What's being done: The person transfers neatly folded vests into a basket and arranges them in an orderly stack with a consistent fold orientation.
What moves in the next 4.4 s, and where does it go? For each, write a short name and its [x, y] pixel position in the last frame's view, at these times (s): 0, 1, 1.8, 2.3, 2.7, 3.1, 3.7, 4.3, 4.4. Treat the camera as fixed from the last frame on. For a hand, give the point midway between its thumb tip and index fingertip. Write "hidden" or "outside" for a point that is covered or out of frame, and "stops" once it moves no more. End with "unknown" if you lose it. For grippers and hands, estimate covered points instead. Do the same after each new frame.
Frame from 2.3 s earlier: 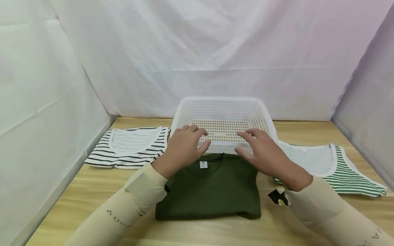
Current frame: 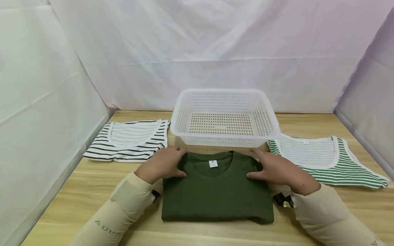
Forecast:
dark green folded shirt: [217, 189] [217, 190] [219, 184] [220, 184] [220, 184] [218, 184] [223, 183] [225, 168] [226, 162]
left hand: [187, 165] [180, 173] [188, 160] [184, 153] [178, 163] [185, 170] [186, 166] [184, 151] [184, 146]
right hand: [249, 164] [247, 176] [246, 168] [249, 172] [248, 172] [243, 175] [251, 171] [260, 159] [261, 153]

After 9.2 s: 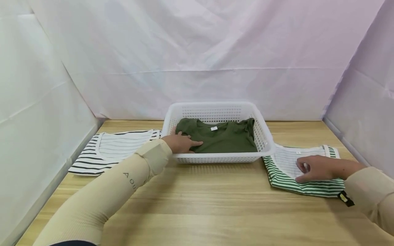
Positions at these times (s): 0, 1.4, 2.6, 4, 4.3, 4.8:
green and white striped vest: [308, 172] [249, 207] [221, 207] [224, 209] stops
right hand: [301, 179] [241, 216] [216, 213] [246, 179] [247, 183] [246, 185]

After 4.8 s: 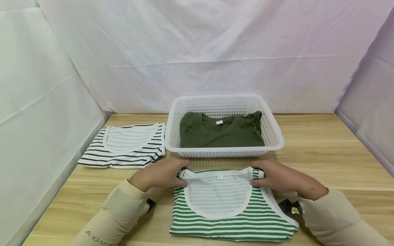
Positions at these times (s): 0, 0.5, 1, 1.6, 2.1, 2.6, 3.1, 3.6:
green and white striped vest: [225, 205] [226, 208] [226, 206] [226, 208] [226, 185] [227, 191] [226, 191] [226, 166]
left hand: [189, 181] [189, 182] [192, 182] [191, 186] [190, 171] [194, 180] [189, 184] [182, 151]
right hand: [250, 181] [248, 183] [247, 178] [253, 192] [253, 168] [250, 173] [253, 171] [262, 145]

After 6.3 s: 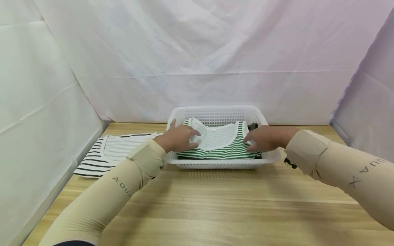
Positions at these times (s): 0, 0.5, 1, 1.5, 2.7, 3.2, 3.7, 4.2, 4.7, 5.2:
black and white striped vest: [118, 154] [118, 154] [118, 154] [118, 154] [122, 167] [128, 186] [136, 205] [159, 214] [195, 216] [216, 214]
left hand: [199, 140] [199, 146] [197, 145] [176, 124] [140, 186] [141, 211] [151, 236] [178, 245] outside outside

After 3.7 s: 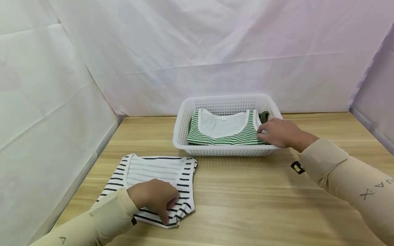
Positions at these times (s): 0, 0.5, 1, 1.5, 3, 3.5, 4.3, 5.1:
black and white striped vest: [151, 189] [172, 197] [206, 199] [227, 197] stops
left hand: [166, 218] [191, 228] [230, 232] [257, 230] [202, 173] [197, 168] stops
right hand: [259, 135] [259, 135] [259, 134] [259, 134] [263, 169] [258, 169] [258, 174] [255, 179]

